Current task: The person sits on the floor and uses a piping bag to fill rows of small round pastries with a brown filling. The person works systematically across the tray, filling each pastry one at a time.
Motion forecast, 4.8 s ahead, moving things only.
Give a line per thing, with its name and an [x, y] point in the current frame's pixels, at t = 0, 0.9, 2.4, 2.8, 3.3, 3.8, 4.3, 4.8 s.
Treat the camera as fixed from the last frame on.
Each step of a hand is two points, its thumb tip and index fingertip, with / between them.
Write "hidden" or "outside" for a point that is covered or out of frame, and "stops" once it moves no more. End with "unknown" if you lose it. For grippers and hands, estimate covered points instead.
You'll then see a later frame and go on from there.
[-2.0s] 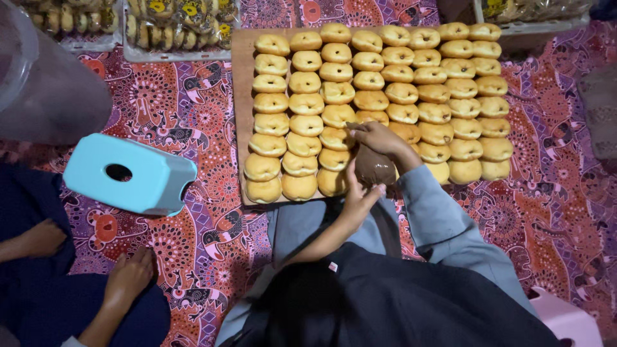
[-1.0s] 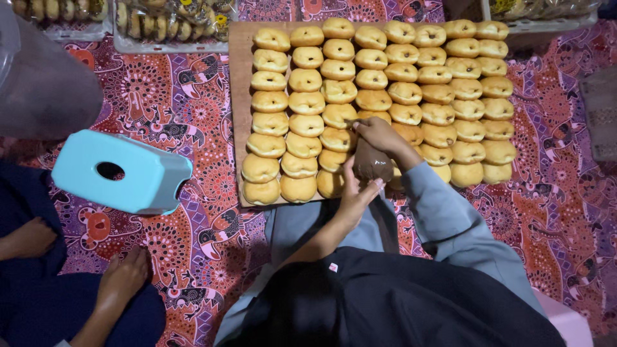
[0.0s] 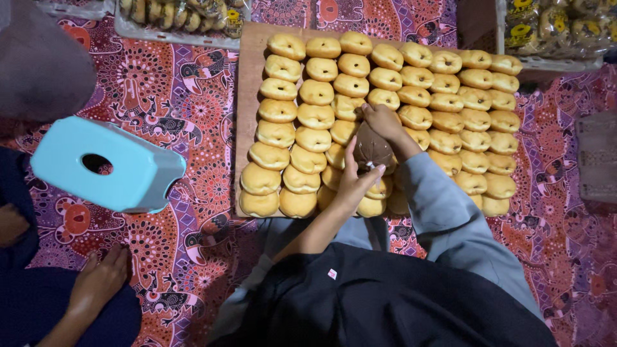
piping bag of brown filling: [372, 147] [375, 232] [391, 129] [384, 125] [372, 140] [369, 144] [372, 121] [362, 119]
left hand: [382, 169]/[358, 137] [382, 258]/[387, 235] [403, 143]/[385, 123] [389, 134]/[393, 127] [368, 132]/[375, 133] [362, 135]/[366, 139] [362, 115]/[364, 120] [349, 105]/[359, 111]
right hand: [364, 105]/[365, 114] [377, 198]/[367, 189] [369, 112]/[374, 104] [358, 114]/[357, 105] [349, 109]/[359, 115] [347, 110]/[357, 117] [354, 80]/[359, 90] [343, 81]/[351, 90]

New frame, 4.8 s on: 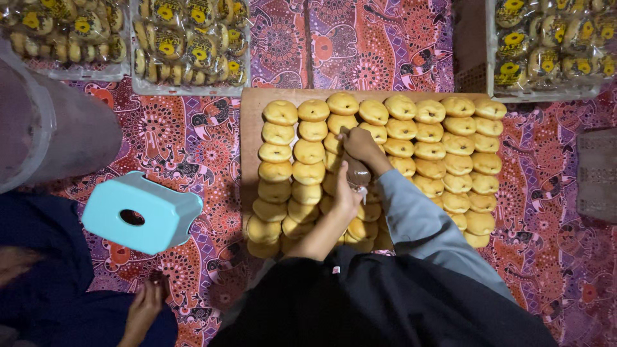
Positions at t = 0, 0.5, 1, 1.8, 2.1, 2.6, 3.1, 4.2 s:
piping bag of brown filling: [357, 172] [357, 175] [369, 161] [360, 147] [361, 152] [365, 205] outside outside
left hand: [344, 163]/[354, 164] [346, 169]/[353, 168] [360, 157]/[358, 151] [352, 142]/[343, 145] [352, 145]/[348, 144] [362, 212]/[354, 198] outside outside
right hand: [339, 135]/[348, 139] [343, 137]/[351, 144] [354, 122]/[359, 125] [351, 107]/[353, 119] [353, 113]/[354, 121] [372, 166]/[366, 174] [338, 339]/[337, 343] [362, 344]/[346, 339]

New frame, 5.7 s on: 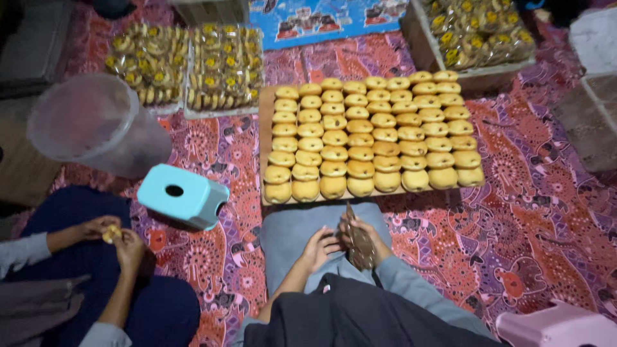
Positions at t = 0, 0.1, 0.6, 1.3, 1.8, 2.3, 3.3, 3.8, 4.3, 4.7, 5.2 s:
piping bag of brown filling: [359, 244] [347, 238] [319, 231] [314, 240] [315, 238] [314, 237] [315, 238] [319, 219] [314, 207] [310, 212] [316, 212]
left hand: [324, 225]/[336, 227] [329, 227]/[346, 228] [333, 247]/[331, 246] [322, 243]/[326, 242] [320, 238]/[326, 242] [314, 233]/[324, 239] [322, 240]/[327, 240] [323, 220]/[330, 224] [314, 205]/[323, 208] [309, 209]/[318, 213] [323, 218]/[324, 216]
right hand: [352, 222]/[343, 218] [344, 218]/[339, 211] [312, 223]/[314, 216] [301, 226]/[301, 218] [300, 220]/[303, 216] [302, 207]/[307, 211] [303, 214]/[304, 212] [306, 192]/[310, 197] [304, 176]/[305, 177] [306, 179]/[309, 186] [306, 195]/[312, 193]

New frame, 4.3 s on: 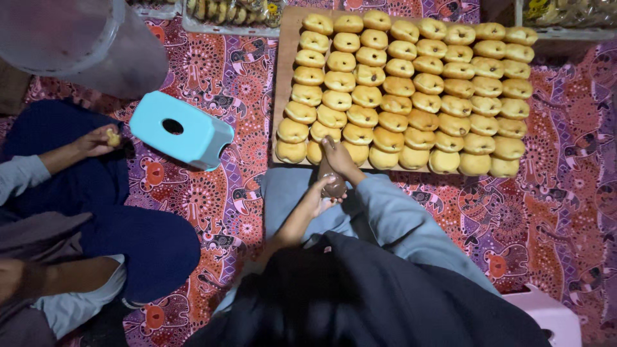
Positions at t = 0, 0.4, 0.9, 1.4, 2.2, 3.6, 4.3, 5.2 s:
piping bag of brown filling: [331, 179] [325, 182] [332, 187] [349, 167] [346, 158] [351, 145] [344, 143] [366, 239]
left hand: [331, 179]/[340, 182] [325, 183]/[334, 188] [340, 197]/[341, 193] [358, 187]/[361, 183] [353, 168]/[358, 167] [356, 153]/[359, 151] [347, 147]/[351, 144] [353, 240]/[378, 232]
right hand: [325, 141]/[325, 140] [326, 144]/[327, 150] [324, 166]/[331, 163] [338, 148]/[347, 133] [333, 130]/[343, 137] [343, 113]/[351, 123] [347, 107]/[347, 117] [361, 208]/[349, 207]

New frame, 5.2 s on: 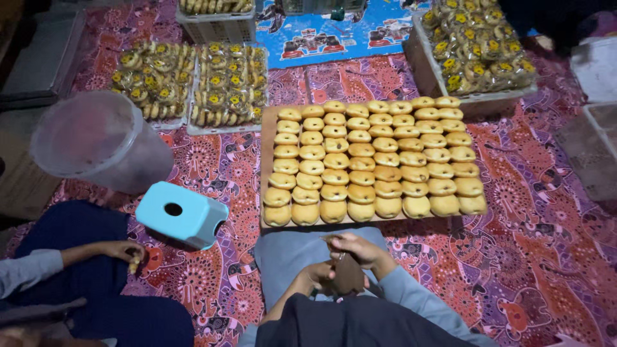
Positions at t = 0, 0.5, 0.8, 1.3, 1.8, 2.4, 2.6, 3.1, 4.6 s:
piping bag of brown filling: [344, 271] [346, 267] [341, 257] [342, 243] [336, 203] [332, 181] [332, 180] [330, 183] [335, 167]
left hand: [332, 273]/[357, 266] [352, 283]/[357, 265] [352, 269]/[350, 251] [351, 258]/[350, 248] [347, 218]/[341, 211] [341, 196]/[340, 189] [337, 193]/[337, 186] [332, 192]/[333, 192] [347, 192]/[334, 180]
right hand: [333, 240]/[325, 243] [340, 237]/[340, 234] [336, 237]/[339, 222] [340, 232]/[346, 212] [325, 190]/[332, 173] [315, 171]/[322, 166] [316, 170]/[325, 166] [314, 166]/[324, 169] [321, 156]/[321, 139]

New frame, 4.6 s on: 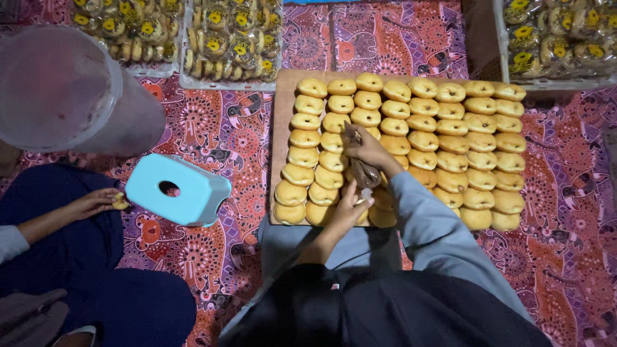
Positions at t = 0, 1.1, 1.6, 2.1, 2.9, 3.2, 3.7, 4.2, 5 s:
piping bag of brown filling: [362, 166] [353, 161] [354, 169] [368, 182] [404, 309] [416, 302] [400, 197] [371, 154] [356, 146]
left hand: [371, 201]/[357, 178] [358, 186]/[348, 171] [359, 196]/[354, 176] [365, 213]/[357, 192] [360, 299]/[368, 291] [315, 260]/[330, 254] [290, 252]/[309, 245] [294, 240]/[314, 238] [358, 165]/[345, 134]
right hand: [347, 151]/[349, 126] [336, 138]/[346, 139] [342, 143]/[343, 141] [363, 153]/[358, 145] [402, 282]/[390, 282] [422, 272]/[402, 272] [392, 170]/[375, 176] [355, 121]/[352, 127] [350, 115]/[345, 124]

